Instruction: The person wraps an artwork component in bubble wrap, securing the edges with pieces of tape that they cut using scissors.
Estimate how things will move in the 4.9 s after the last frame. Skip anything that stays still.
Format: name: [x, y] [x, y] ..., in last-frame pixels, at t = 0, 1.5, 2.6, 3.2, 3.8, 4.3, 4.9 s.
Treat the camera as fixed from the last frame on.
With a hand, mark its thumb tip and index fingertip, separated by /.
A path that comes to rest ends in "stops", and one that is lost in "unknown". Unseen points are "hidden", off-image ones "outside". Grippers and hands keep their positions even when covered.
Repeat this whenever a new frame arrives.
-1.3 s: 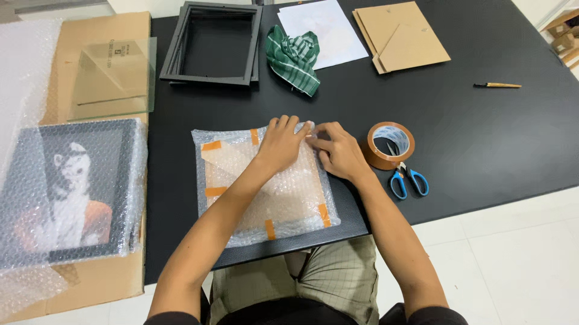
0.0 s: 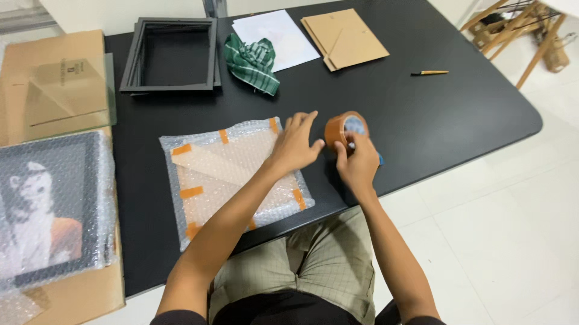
orange-brown tape roll: [346, 131] [324, 137] [325, 136] [324, 135] [326, 132] [324, 129] [325, 128]
blue-handled scissors: [379, 159] [379, 159] [379, 159] [379, 159] [379, 159] [379, 159] [345, 162]
left hand: [320, 144]/[315, 113] [320, 133]/[314, 131] [321, 133]/[317, 136] [317, 127]/[320, 118] [326, 126]/[323, 126] [323, 121]/[323, 121] [323, 128]/[324, 114]
right hand: [338, 143]/[344, 137] [324, 136]/[323, 130] [331, 133]/[331, 129] [332, 128]/[331, 132] [332, 124]/[332, 128] [357, 131]/[354, 122] [359, 166]/[355, 159]

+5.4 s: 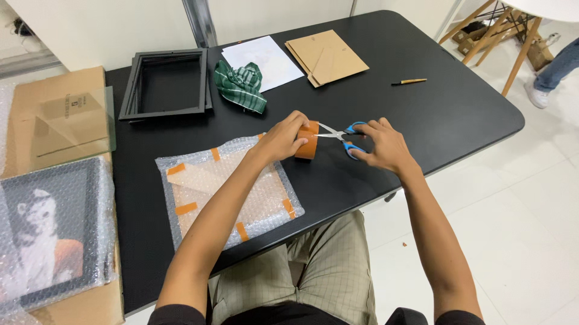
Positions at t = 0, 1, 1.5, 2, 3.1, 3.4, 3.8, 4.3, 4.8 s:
orange-brown tape roll: [307, 140] [307, 140] [304, 140] [293, 140] [285, 136] stops
blue-handled scissors: [340, 135] [330, 136] [348, 130] [335, 143] [344, 148] stops
small cut strip of orange tape: hidden hidden [310, 118] [287, 114] [197, 155] [175, 147] [168, 154] [165, 167] [166, 169]
left hand: [306, 142]/[306, 130] [304, 151]/[307, 133] [301, 152]/[306, 118] [291, 151]/[281, 116] [160, 160]/[200, 155] [162, 172]/[159, 147] [163, 165]/[169, 164] [161, 169]/[166, 168] [163, 170]/[161, 170]
right hand: [350, 155]/[353, 131] [339, 146]/[339, 131] [354, 143]/[359, 130] [317, 147]/[322, 141] [192, 148]/[191, 151] [174, 143]/[171, 142] [166, 149]/[168, 150] [162, 160]/[166, 160] [166, 170]/[168, 165]

